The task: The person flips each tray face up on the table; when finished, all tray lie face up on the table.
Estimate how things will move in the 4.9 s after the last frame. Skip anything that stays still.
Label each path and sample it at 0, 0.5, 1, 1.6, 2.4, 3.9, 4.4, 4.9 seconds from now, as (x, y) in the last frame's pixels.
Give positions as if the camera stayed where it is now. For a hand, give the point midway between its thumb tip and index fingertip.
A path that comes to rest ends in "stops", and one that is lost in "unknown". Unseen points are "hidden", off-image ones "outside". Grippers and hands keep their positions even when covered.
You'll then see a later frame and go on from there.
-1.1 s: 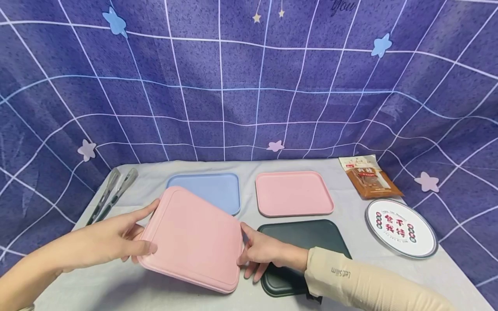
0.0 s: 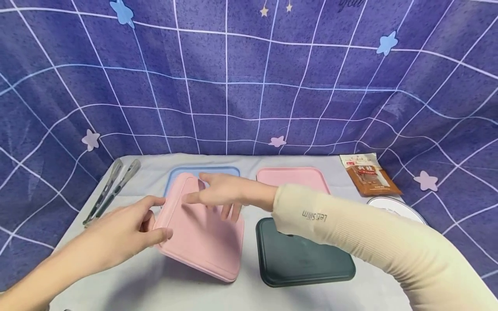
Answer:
large pink tray: (202, 231) (211, 231) (214, 228) (250, 219) (243, 230) (192, 243) stops
left hand: (167, 215) (178, 218) (184, 216) (172, 234) (166, 223) (137, 235) (143, 238) (142, 240)
right hand: (187, 185) (183, 188) (188, 185) (232, 176) (274, 191) (238, 228) stops

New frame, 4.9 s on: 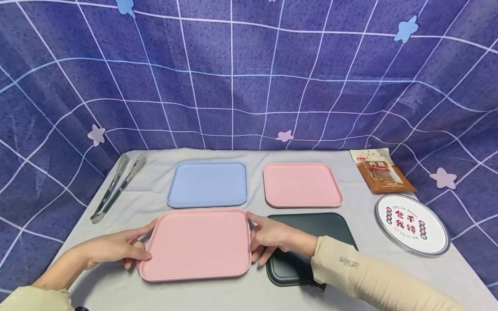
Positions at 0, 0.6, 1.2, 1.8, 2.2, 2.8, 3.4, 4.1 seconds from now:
left hand: (148, 236) (150, 239) (149, 237) (220, 218) (257, 236) (261, 250) (260, 249) (265, 238)
right hand: (242, 229) (242, 231) (241, 231) (283, 213) (341, 222) (342, 233) (343, 232) (347, 236)

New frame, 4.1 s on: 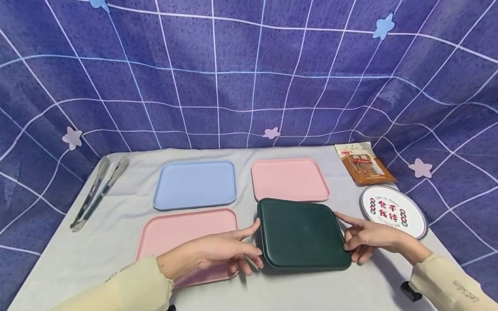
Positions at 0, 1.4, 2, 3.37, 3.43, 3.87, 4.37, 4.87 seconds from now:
dark green tray: (302, 235) (312, 220) (319, 222) (336, 213) (340, 212) (374, 210) (346, 206) (324, 209)
left hand: (255, 235) (280, 205) (288, 202) (307, 215) (302, 216) (284, 226) (278, 215) (266, 207)
right hand: (335, 229) (337, 226) (315, 184) (315, 165) (322, 163) (378, 163) (379, 174) (357, 185)

